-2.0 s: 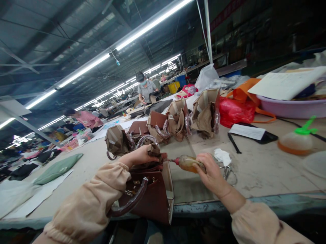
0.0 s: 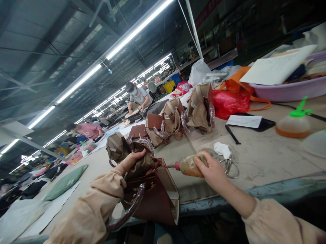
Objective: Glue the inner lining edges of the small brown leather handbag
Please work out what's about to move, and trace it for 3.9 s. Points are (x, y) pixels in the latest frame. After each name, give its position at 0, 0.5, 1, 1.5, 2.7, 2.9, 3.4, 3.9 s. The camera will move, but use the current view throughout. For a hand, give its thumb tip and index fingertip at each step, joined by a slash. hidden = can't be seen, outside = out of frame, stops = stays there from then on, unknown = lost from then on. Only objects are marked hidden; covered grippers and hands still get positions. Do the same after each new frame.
right hand: (196, 158)/(197, 160) (195, 167)/(195, 167) (194, 170)/(194, 171) (192, 169)/(193, 170) (196, 155)/(197, 158) stops

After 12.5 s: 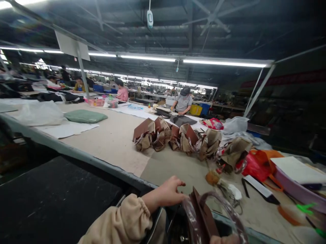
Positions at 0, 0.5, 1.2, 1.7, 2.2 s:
small brown leather handbag: hidden (194, 214) (181, 201) (187, 200) (197, 196)
left hand: (191, 199)/(187, 189) (173, 200)/(172, 198) (172, 209)/(172, 210) (171, 186)/(168, 178) unknown

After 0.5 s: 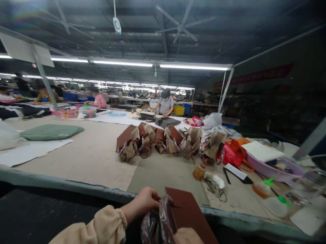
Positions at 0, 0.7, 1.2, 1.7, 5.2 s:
small brown leather handbag: (183, 217) (168, 208) (171, 207) (180, 200) (168, 195)
left hand: (162, 208)/(161, 205) (159, 219)/(161, 220) (158, 194)/(155, 185) unknown

